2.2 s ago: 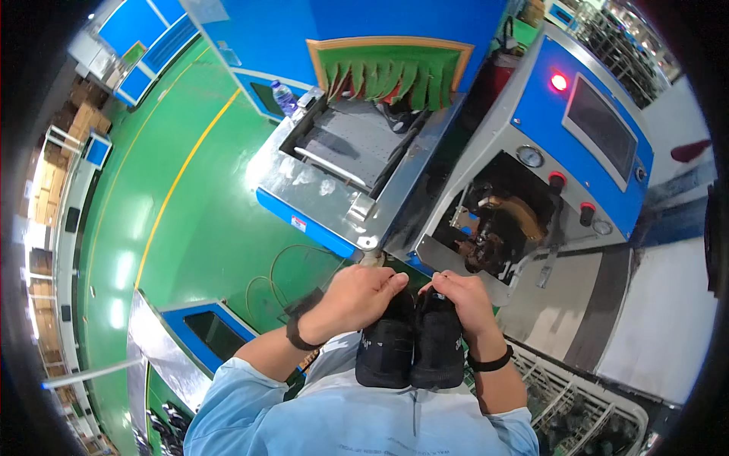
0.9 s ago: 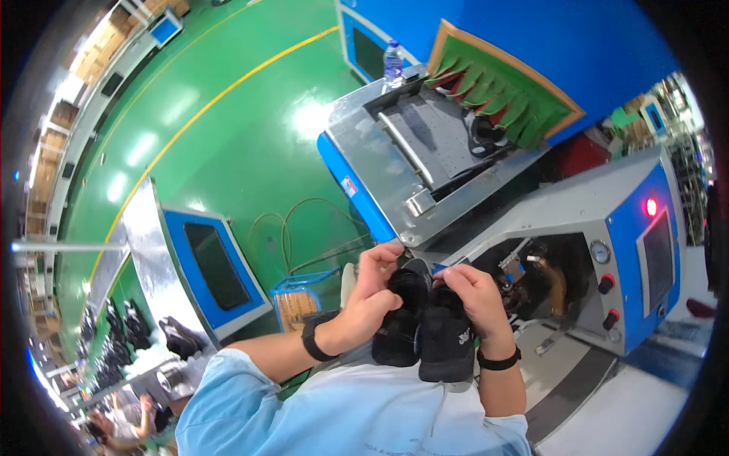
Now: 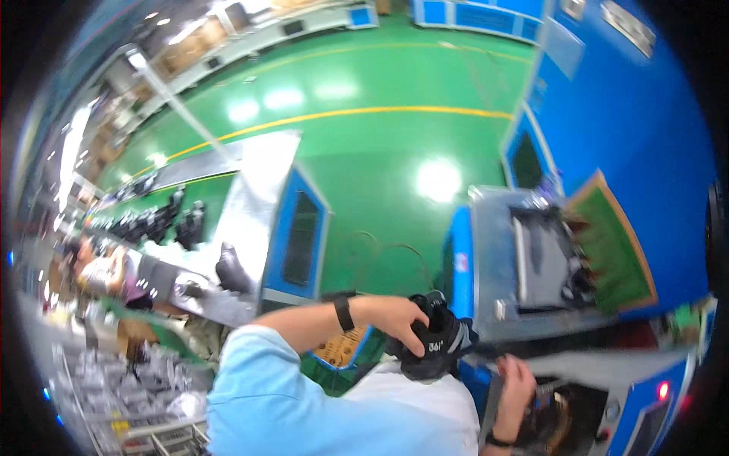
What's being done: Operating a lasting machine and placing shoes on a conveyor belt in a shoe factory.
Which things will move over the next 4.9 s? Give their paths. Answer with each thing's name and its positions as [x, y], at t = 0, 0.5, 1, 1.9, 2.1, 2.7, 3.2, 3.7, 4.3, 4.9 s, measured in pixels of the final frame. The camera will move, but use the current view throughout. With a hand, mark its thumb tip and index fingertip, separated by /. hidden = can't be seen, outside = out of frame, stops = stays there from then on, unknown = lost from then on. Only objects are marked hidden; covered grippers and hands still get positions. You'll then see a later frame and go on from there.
black sneaker: [424, 319] [207, 222] [184, 215] hidden hidden hidden hidden hidden hidden hidden
black sneaker: [436, 348] [222, 227] [202, 209] hidden hidden hidden hidden hidden hidden hidden
black sneaker: [579, 283] [579, 283] [579, 283] [578, 282] [577, 274] [541, 233] [544, 244] [544, 244] [544, 244] [513, 222]
black sneaker: hidden hidden hidden [570, 220] [570, 220] [570, 220] [560, 229] [554, 249] [524, 266] [516, 249]
left hand: [422, 354]/[421, 334] [196, 238]/[192, 236] [307, 217]/[305, 217] [572, 277]/[581, 272] [569, 264]/[574, 263] [510, 261]/[512, 257] [571, 231]/[572, 228] [559, 256]/[560, 244] [498, 290]/[504, 284] [486, 263]/[488, 254]
right hand: [511, 361]/[506, 359] [511, 373]/[504, 374] [536, 383]/[535, 380] [617, 397]/[628, 395] [621, 392]/[631, 388] [626, 390]/[634, 387] [622, 386]/[628, 389] [618, 394]/[619, 398] [629, 390]/[633, 385] [631, 386]/[634, 382]

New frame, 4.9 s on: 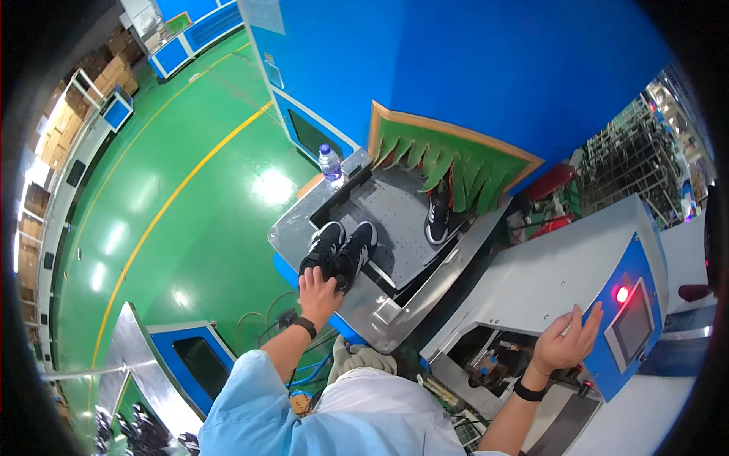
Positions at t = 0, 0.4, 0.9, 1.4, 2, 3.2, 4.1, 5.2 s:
black sneaker: [322, 250] [311, 256] [231, 391] outside hidden hidden hidden hidden
black sneaker: [354, 254] [346, 264] [252, 386] [161, 451] hidden hidden hidden hidden
black sneaker: [437, 217] [437, 217] [437, 217] [437, 217] [437, 217] [491, 365] [497, 403] [468, 429]
left hand: [339, 292]/[332, 285] [329, 293]/[317, 288] [253, 409]/[244, 409] [180, 423]/[179, 425] [388, 270]/[383, 257] [492, 384]/[490, 353] [446, 399]/[438, 398] [469, 429]/[465, 421]
right hand: [578, 315]/[580, 307] [569, 304]/[573, 295] [561, 303]/[570, 293] unknown

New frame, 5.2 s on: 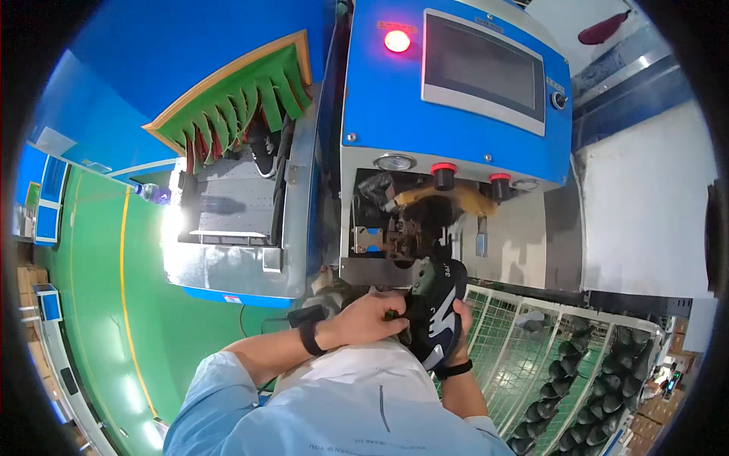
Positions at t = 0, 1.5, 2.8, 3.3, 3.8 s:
black sneaker: [437, 313] [434, 252] [407, 318] [423, 346] [351, 320]
green shoe last: [423, 276] hidden outside outside hidden
left hand: [407, 321]/[395, 316] [367, 281]/[366, 287] [442, 326]/[437, 317] [455, 355]/[445, 337] [334, 314]/[340, 305]
right hand: [458, 302]/[440, 283] [415, 267]/[449, 238] outside outside [514, 411]/[512, 408]

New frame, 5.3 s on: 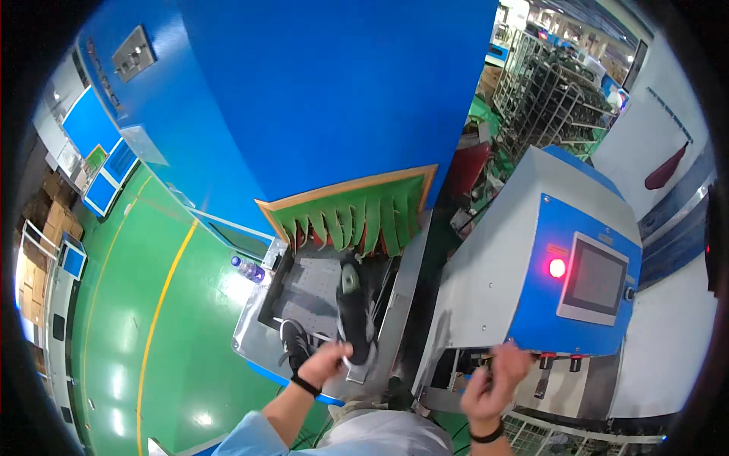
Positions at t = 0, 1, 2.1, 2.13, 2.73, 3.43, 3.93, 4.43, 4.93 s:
black sneaker: [296, 344] [296, 344] [296, 344] [296, 344] [296, 344] [296, 344] [296, 344] [282, 379] hidden
black sneaker: [355, 313] [510, 416] [491, 413] [485, 417] [431, 421] [454, 422] [364, 364] [307, 375] hidden
green shoe last: [350, 279] hidden [505, 375] [508, 377] [498, 405] [609, 448] hidden hidden hidden
left hand: [351, 345]/[361, 343] [472, 426]/[464, 435] [465, 409]/[462, 425] [463, 408]/[461, 427] [439, 406]/[442, 408] [455, 414]/[452, 415] [349, 402]/[343, 395] [310, 407]/[301, 407] outside
right hand: [483, 366]/[501, 344] [518, 406]/[536, 380] [485, 423]/[511, 408] [475, 432]/[496, 417] [489, 427]/[506, 408] [601, 446]/[603, 449] [555, 409]/[556, 402] [493, 373]/[492, 365] [473, 362]/[473, 354]

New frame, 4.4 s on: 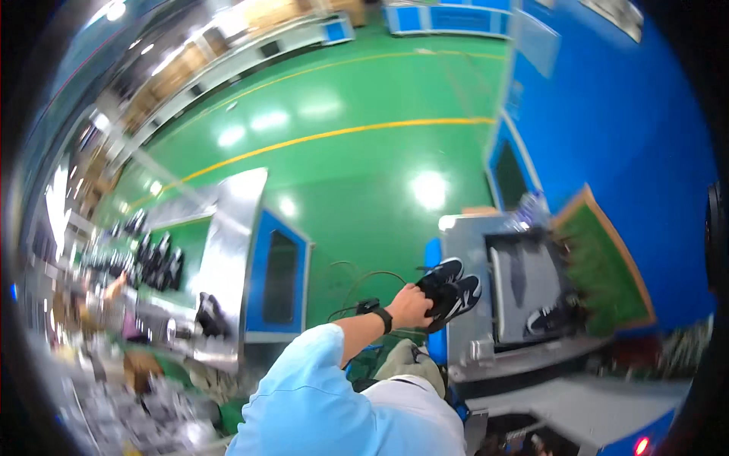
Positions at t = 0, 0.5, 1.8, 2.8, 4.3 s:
black sneaker: [439, 279] [152, 278] hidden hidden hidden
black sneaker: [454, 301] [168, 277] hidden hidden hidden
black sneaker: [552, 319] [552, 319] [522, 363] outside outside
left hand: [426, 318]/[420, 310] [176, 282]/[170, 282] [508, 363]/[521, 358] outside/[467, 450] outside
right hand: [547, 455]/[549, 451] [560, 434]/[563, 430] [535, 423]/[566, 420] outside outside

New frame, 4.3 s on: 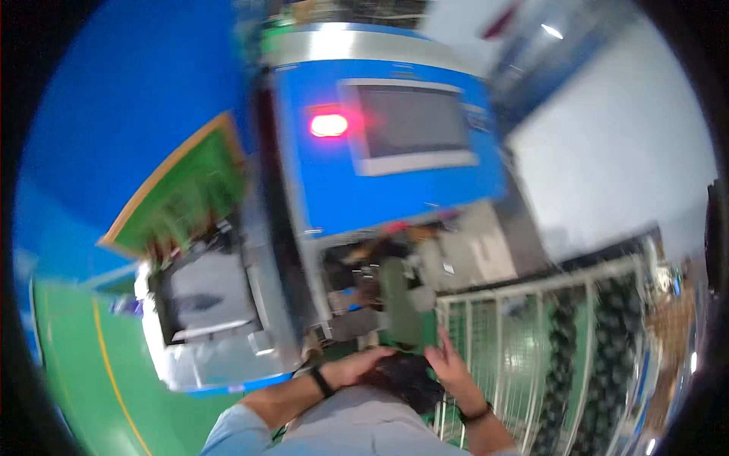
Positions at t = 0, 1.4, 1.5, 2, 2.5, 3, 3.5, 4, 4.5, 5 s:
black sneaker: [404, 380] [360, 363] [312, 358] [213, 355] [210, 358] stops
black sneaker: hidden hidden hidden [169, 270] [169, 253] [178, 292] [343, 336] [438, 326] [395, 287] [404, 281]
green shoe last: hidden hidden hidden hidden hidden [167, 302] [309, 320] hidden hidden hidden
left hand: [390, 349]/[399, 361] [329, 375]/[324, 360] [278, 382]/[271, 366] [214, 350]/[210, 356] [178, 253]/[169, 255] [185, 301]/[185, 300] [340, 369]/[322, 317] [403, 353]/[393, 367] [361, 323]/[364, 320] [370, 317]/[371, 322]
right hand: [416, 360]/[424, 330] [553, 320]/[561, 318] [529, 300]/[531, 295] [342, 216]/[349, 185] [342, 233]/[359, 202] [346, 235]/[347, 203] [362, 332]/[341, 301] [436, 315]/[435, 291] [389, 284]/[401, 246] [401, 280]/[417, 246]

